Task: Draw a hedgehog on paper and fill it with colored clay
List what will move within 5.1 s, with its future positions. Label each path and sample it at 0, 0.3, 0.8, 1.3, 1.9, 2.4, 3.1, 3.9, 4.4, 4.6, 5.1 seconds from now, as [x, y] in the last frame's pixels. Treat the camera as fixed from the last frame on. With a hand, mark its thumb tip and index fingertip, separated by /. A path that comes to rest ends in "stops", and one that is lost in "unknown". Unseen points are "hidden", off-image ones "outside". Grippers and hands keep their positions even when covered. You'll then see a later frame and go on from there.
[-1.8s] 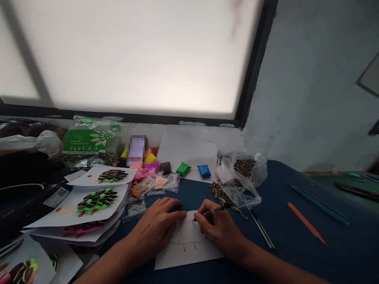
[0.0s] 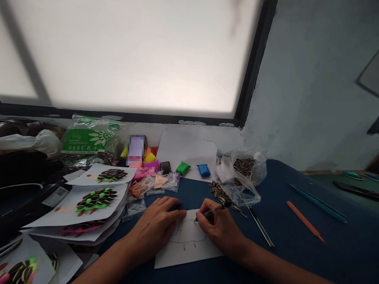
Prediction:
black pen: [213, 211] [215, 210] [215, 209] [215, 210] [217, 209] [216, 209] [218, 210] [219, 211] [207, 221] stops
right hand: [195, 212]/[202, 220] [197, 212]/[203, 220] [197, 211]/[204, 219] [197, 212]/[204, 219] [200, 210]/[206, 219] [200, 211]/[206, 219] [202, 211]/[208, 219] [199, 211]/[206, 218] [186, 222]/[191, 228] stops

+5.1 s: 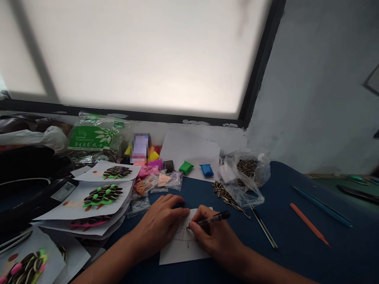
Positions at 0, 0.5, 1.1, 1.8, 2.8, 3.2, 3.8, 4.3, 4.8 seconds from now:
black pen: [208, 221] [211, 217] [209, 218] [212, 216] stops
right hand: [190, 223]/[194, 228] [191, 217]/[196, 224] [191, 219]/[194, 226] [194, 216]/[198, 223] [193, 216]/[198, 223] [194, 215]/[199, 223] [195, 217]/[201, 223] [196, 214]/[204, 222] [197, 214]/[203, 223]

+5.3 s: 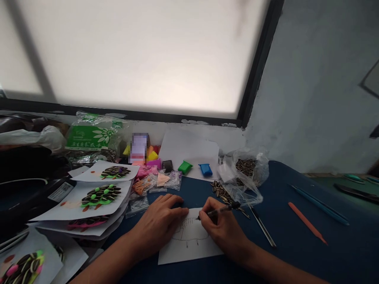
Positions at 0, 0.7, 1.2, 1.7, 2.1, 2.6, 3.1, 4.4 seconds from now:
right hand: [199, 212]/[206, 219] [198, 213]/[203, 220] [198, 213]/[204, 221] [199, 213]/[207, 220] [199, 213]/[206, 220] [199, 213]/[206, 220] [201, 213]/[209, 219] [204, 204]/[210, 214]

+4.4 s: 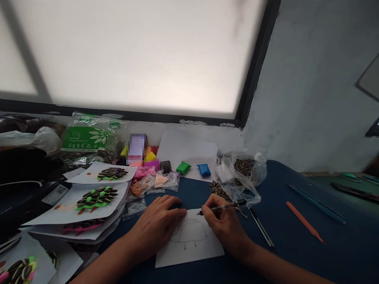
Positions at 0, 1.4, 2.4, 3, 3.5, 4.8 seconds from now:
black pen: [221, 207] [214, 212] [210, 210] stops
white paper with hedgehog sketch: [189, 237] [194, 225] stops
left hand: [178, 214]/[189, 215] [185, 203]/[180, 206] [175, 215]/[186, 210] [173, 217]/[186, 211] stops
right hand: [202, 205]/[208, 215] [197, 212]/[203, 218] [192, 211]/[198, 217] [191, 213]/[197, 219] [192, 213]/[197, 218] [194, 211]/[199, 217]

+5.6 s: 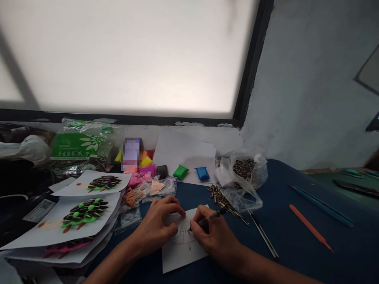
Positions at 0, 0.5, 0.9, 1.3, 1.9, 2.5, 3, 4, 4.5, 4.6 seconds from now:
left hand: [170, 228]/[184, 220] [170, 228]/[184, 220] [170, 226]/[184, 219] [171, 225]/[184, 220] [171, 224]/[184, 220] [170, 225]/[184, 220] [170, 225]/[184, 220] [185, 237]/[185, 220] stops

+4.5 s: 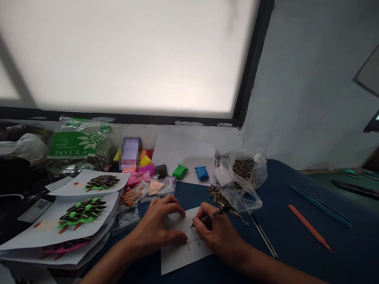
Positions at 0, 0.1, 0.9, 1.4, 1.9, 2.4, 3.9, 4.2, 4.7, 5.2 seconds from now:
black pen: [210, 217] [210, 217] [213, 215] [212, 215] [213, 215] [216, 213] [216, 212] [215, 213] [215, 213] [218, 212]
right hand: [193, 219]/[197, 226] [193, 220]/[198, 225] [196, 217]/[201, 223] [195, 217]/[199, 224] [196, 218]/[201, 224] [199, 213]/[204, 220] [200, 215]/[206, 221] [199, 215]/[204, 222] [200, 215]/[206, 222] [202, 214]/[207, 220]

